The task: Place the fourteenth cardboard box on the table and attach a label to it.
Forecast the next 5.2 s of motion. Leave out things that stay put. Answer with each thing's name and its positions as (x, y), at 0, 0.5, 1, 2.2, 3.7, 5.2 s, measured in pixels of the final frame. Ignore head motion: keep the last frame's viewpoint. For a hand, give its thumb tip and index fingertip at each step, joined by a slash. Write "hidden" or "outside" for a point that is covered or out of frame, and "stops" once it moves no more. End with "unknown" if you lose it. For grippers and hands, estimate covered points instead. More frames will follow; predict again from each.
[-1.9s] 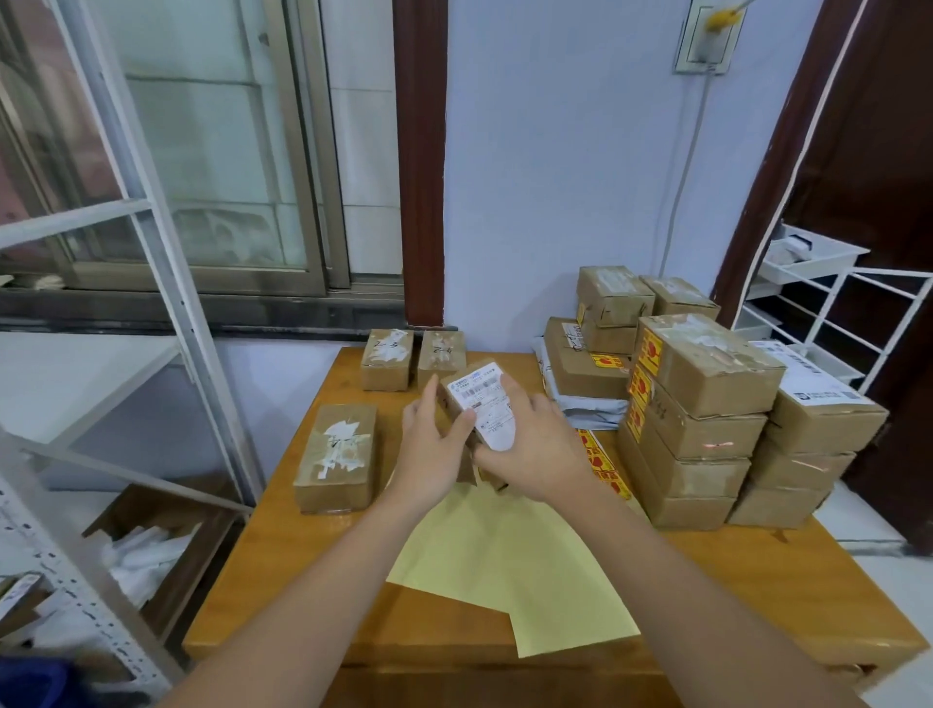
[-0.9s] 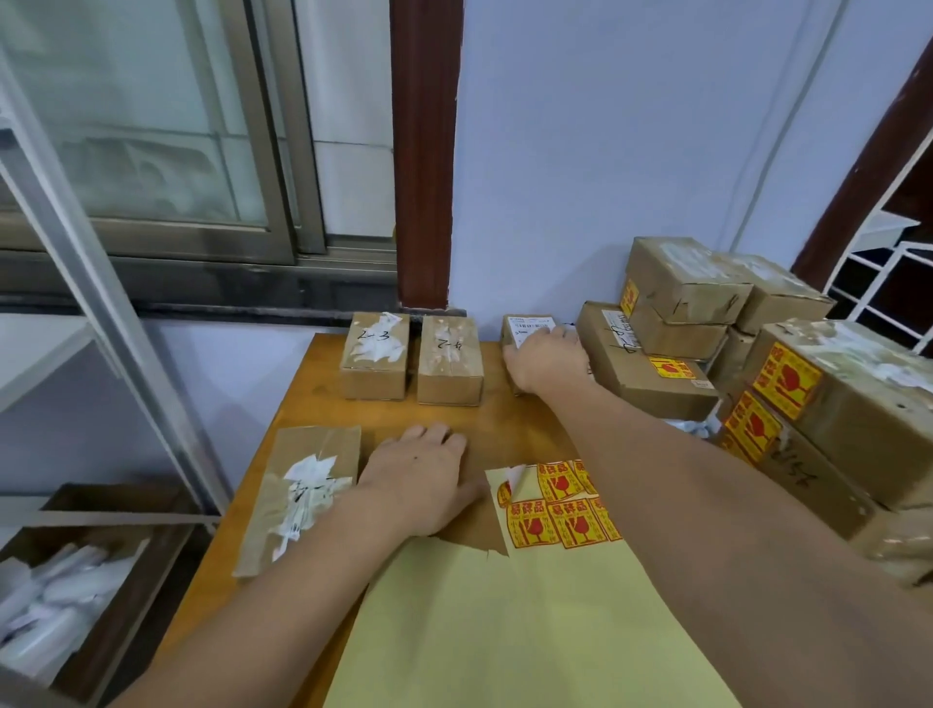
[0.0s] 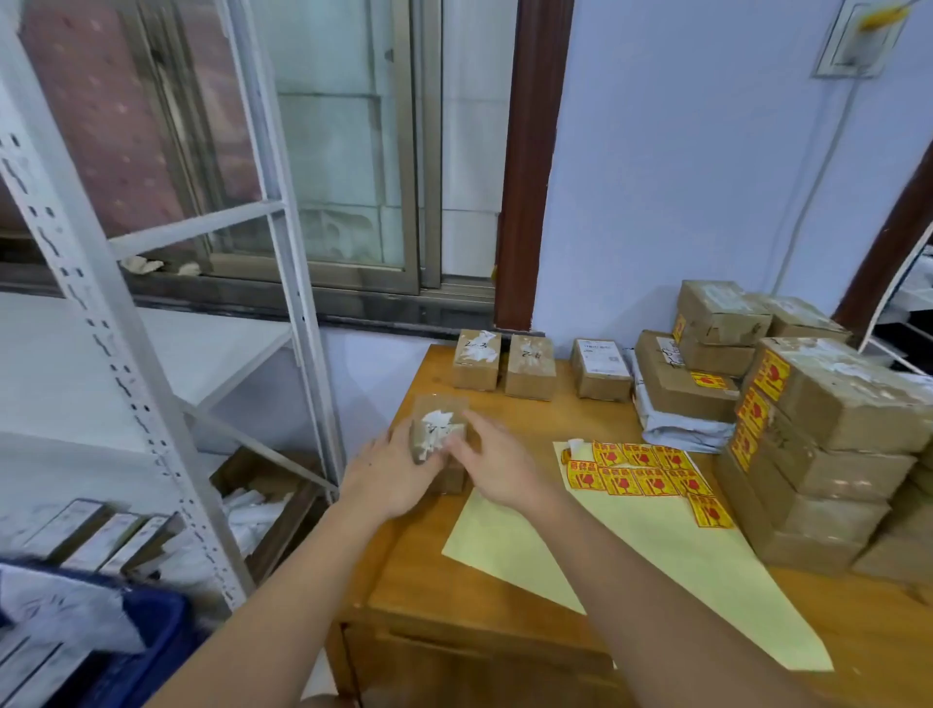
cardboard box with torn label and handwriting on its side: (439, 441) (446, 439) (500, 442) (493, 481) (499, 489) (499, 489)
yellow and red fragile sticker: (710, 511) (710, 511) (710, 511) (710, 511) (710, 511) (655, 516)
left hand: (453, 439)/(413, 412) (463, 450)/(424, 410) (534, 486)/(471, 407) (498, 469)/(485, 434) (650, 533)/(638, 501) (630, 514)/(636, 501)
right hand: (447, 434)/(463, 407) (443, 427)/(460, 419) (513, 441)/(510, 441) (506, 463)/(505, 431) (674, 521)/(677, 490) (649, 520)/(645, 505)

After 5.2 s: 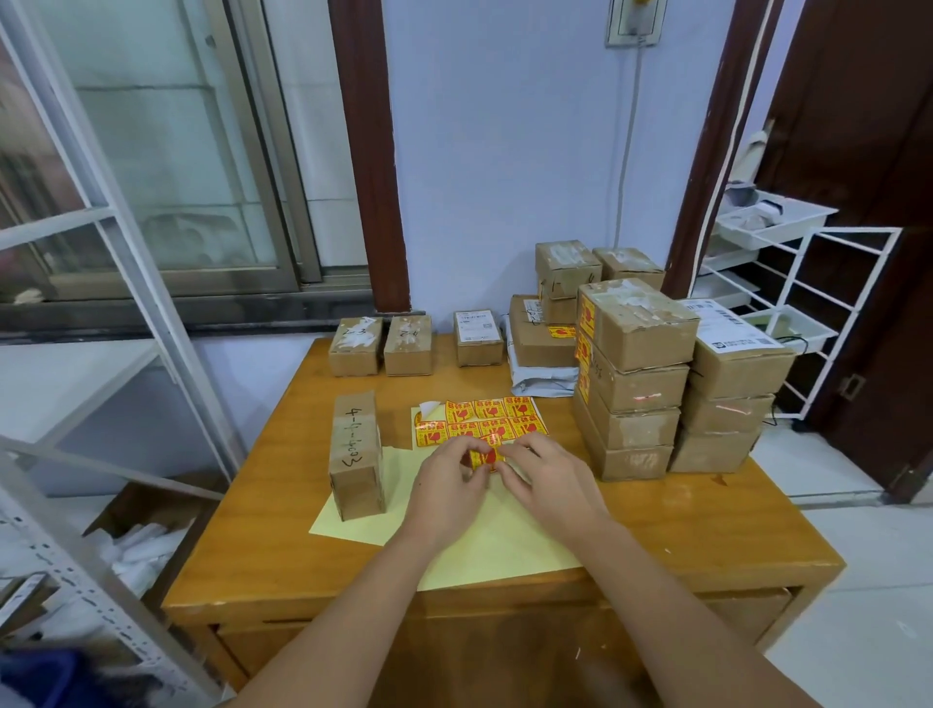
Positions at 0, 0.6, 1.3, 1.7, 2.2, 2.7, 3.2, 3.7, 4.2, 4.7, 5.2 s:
yellow and red fragile sticker: (487, 455) (481, 440) (364, 401) (286, 401) (306, 407) (309, 407) (311, 413) stops
left hand: (488, 461)/(492, 448) (486, 444)/(492, 422) (394, 405)/(401, 371) (337, 406)/(346, 372) (339, 405)/(346, 381) (342, 411)/(349, 386) (344, 415)/(352, 394) (344, 415)/(347, 391) (343, 412)/(333, 390) (340, 395)/(341, 391) (341, 393)/(344, 393)
right hand: (503, 463)/(503, 451) (502, 437)/(503, 421) (435, 410)/(424, 404) (352, 392)/(353, 381) (356, 404)/(356, 393) (356, 408)/(356, 398) (355, 411)/(362, 406) (357, 409)/(364, 390) (346, 407)/(347, 396) stops

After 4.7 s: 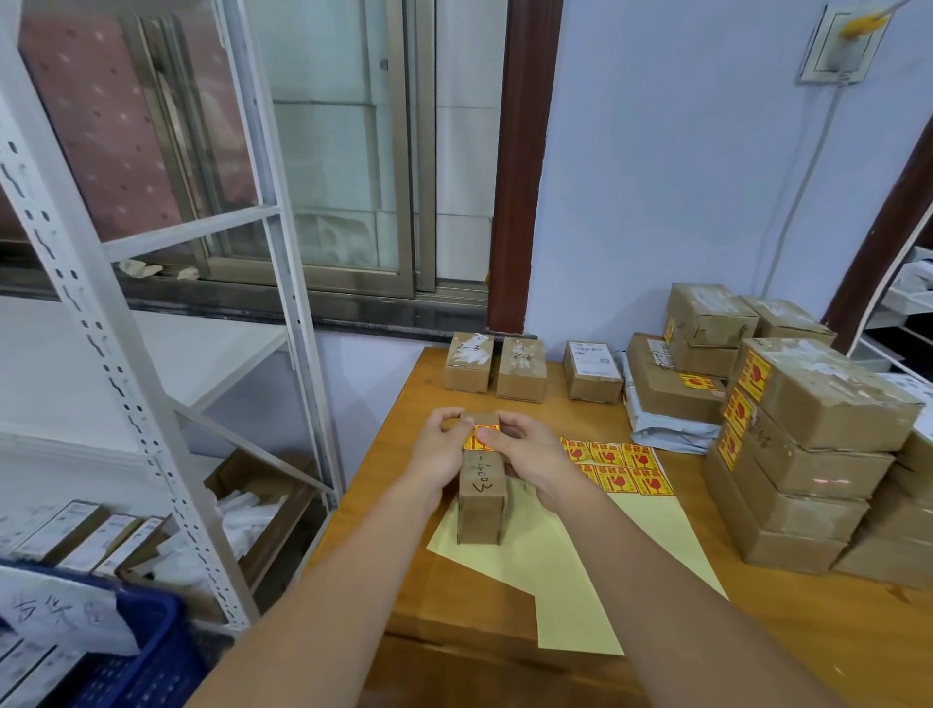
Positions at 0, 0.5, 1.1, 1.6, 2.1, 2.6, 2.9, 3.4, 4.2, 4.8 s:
left hand: (467, 414)/(466, 409) (468, 412)/(469, 412) (472, 426)/(454, 404) (464, 424)/(455, 404) (465, 423)/(462, 408) (466, 419)/(464, 410) (464, 420)/(464, 408) (470, 436)/(469, 415) stops
right hand: (479, 429)/(481, 419) (482, 424)/(485, 418) (480, 424)/(484, 415) (477, 436)/(482, 429) (478, 434)/(477, 426) (481, 442)/(483, 434) (480, 436)/(480, 431) (479, 438)/(469, 426) (490, 455)/(479, 431) (488, 430)/(482, 423)

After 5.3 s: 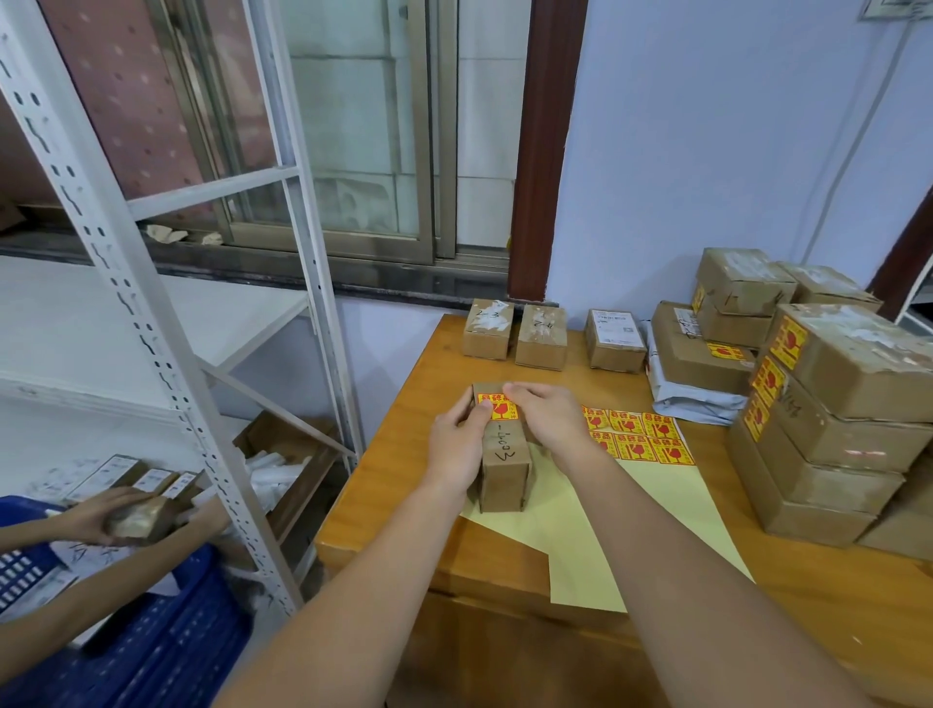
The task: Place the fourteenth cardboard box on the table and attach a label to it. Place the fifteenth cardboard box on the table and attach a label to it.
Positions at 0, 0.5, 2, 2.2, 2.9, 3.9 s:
cardboard box with torn label and handwriting on its side: (503, 448) (505, 451) (513, 458) (531, 453) (630, 430) (627, 301)
yellow and red fragile sticker: (497, 406) (497, 407) (511, 416) (539, 408) hidden hidden
left hand: (485, 397)/(469, 381) (484, 396)/(468, 381) (489, 393)/(499, 399) (501, 411)/(514, 413) (615, 436)/(581, 375) (558, 413)/(542, 388)
right hand: (508, 380)/(503, 383) (494, 370)/(505, 408) (479, 483)/(514, 408) (520, 458)/(547, 406) (615, 496)/(654, 396) (600, 316)/(638, 298)

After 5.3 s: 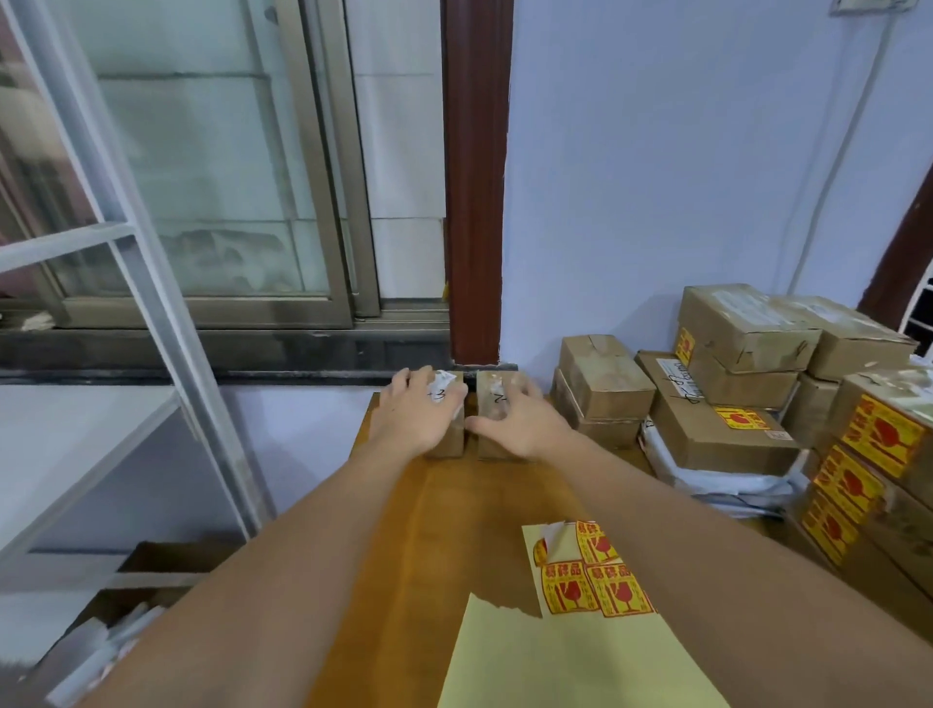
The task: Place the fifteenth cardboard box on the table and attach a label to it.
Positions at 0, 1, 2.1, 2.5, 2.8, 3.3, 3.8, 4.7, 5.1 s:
cardboard box marked 2-3: (430, 415) (322, 573) outside outside outside outside outside stops
cardboard box marked 2-4: (501, 412) (452, 545) (430, 540) stops
left hand: (460, 381)/(429, 364) (364, 563)/(316, 498) outside/(371, 641) outside/(515, 682) outside/(469, 665) outside/(433, 634) outside/(564, 643) outside/(637, 691) outside/(636, 693)
right hand: (463, 418)/(507, 379) (415, 592)/(464, 482) outside/(455, 594) (566, 704)/(562, 598) (521, 700)/(509, 627) (492, 681)/(494, 604) outside/(622, 624) (595, 621)/(581, 589) (578, 606)/(574, 609)

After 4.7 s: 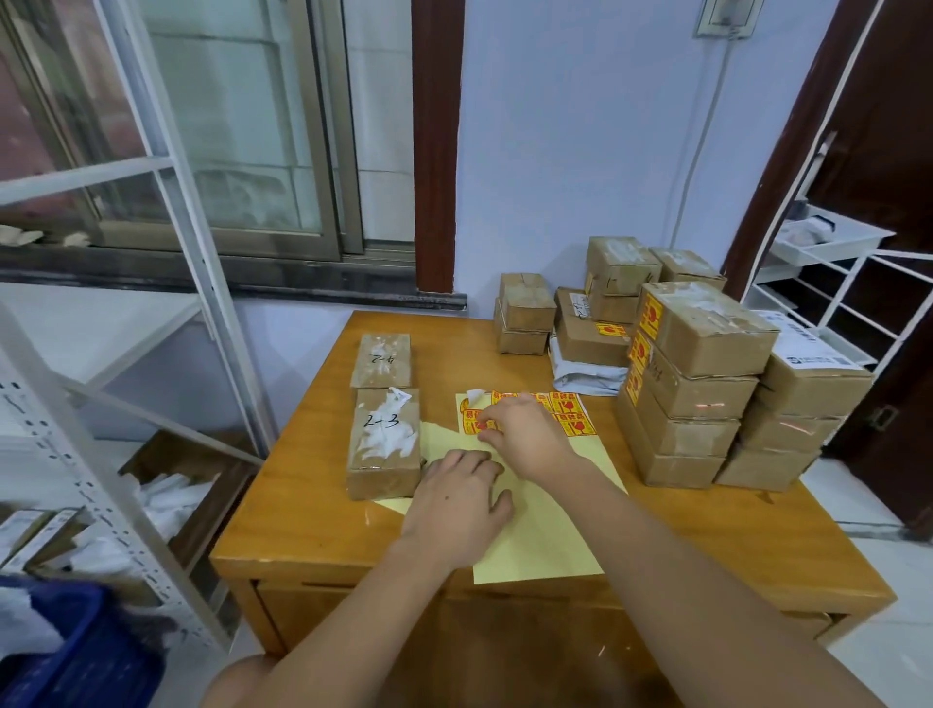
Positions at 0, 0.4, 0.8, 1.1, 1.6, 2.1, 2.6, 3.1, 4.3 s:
cardboard box marked 2-3: (385, 441) (385, 441) (385, 441) (385, 441) (385, 441) (385, 441) (385, 441) (386, 442) (406, 461)
yellow and red fragile sticker: (477, 420) (469, 417) (478, 419) (489, 415) (510, 463) (496, 453) (403, 448) (392, 401) (361, 411)
left hand: (508, 485)/(500, 464) (506, 483)/(498, 465) (505, 482)/(497, 462) (502, 481)/(499, 462) (481, 466)/(502, 444) (480, 447)/(484, 417) (415, 452)/(420, 414) (385, 427)/(375, 391) (383, 437)/(357, 403)
right hand: (481, 429)/(478, 417) (474, 426)/(474, 433) (483, 420)/(484, 424) (495, 414)/(493, 410) (520, 467)/(517, 456) (518, 462)/(513, 445) (438, 448)/(429, 426) (431, 405)/(429, 389) (384, 409)/(388, 403)

